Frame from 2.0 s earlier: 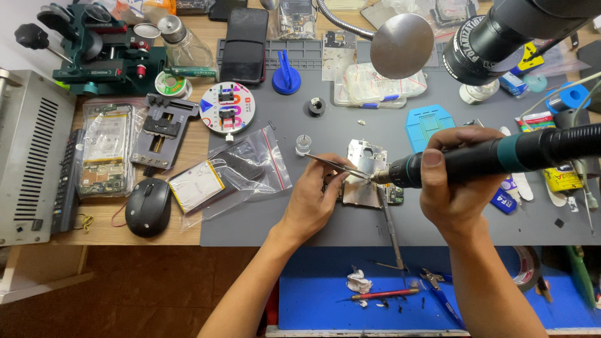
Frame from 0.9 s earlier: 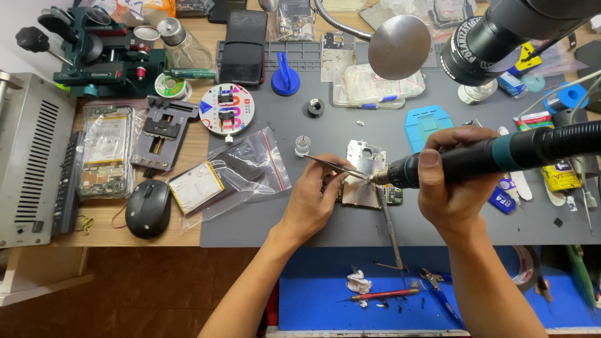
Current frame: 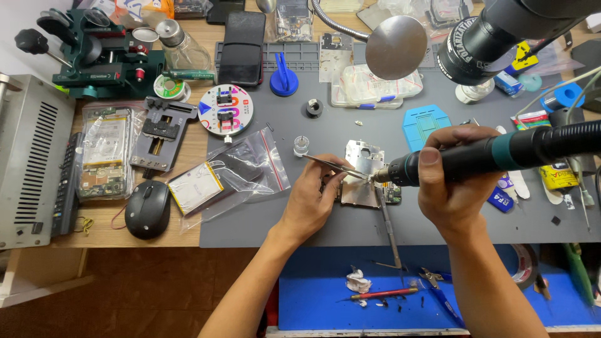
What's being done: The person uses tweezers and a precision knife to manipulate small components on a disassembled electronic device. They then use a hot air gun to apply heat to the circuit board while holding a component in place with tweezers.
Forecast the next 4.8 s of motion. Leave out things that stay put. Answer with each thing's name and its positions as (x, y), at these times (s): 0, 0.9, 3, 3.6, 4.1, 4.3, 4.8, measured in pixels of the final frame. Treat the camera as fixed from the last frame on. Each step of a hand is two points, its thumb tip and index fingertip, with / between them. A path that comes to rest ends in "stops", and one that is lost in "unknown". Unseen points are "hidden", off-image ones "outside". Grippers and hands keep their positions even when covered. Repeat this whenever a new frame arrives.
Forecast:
black and teal hot air gun: (479, 158) (491, 162) outside outside outside hidden hidden
left hand: (340, 175)/(343, 165) (340, 176)/(342, 164) (338, 176)/(337, 166) (336, 175)/(327, 167) (333, 175)/(329, 167) (336, 178)/(334, 169) (341, 177)/(340, 166)
right hand: (428, 151)/(458, 136) (440, 154)/(471, 138) outside outside outside outside (432, 211)/(430, 197)

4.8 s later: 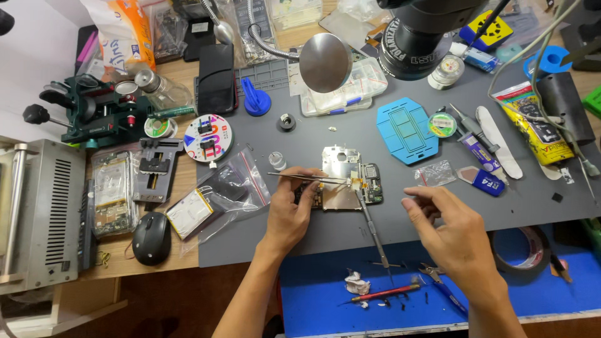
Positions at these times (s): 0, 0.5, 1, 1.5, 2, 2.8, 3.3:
red precision knife: (383, 294) (383, 294) (384, 294) (385, 317) (434, 241) (418, 227) (403, 224)
right hand: (407, 207)/(405, 193) (407, 204)/(405, 191) (403, 290)/(401, 286) (396, 318)/(393, 311) (431, 262)/(436, 255) (391, 218)/(401, 214) (382, 222)/(388, 215)

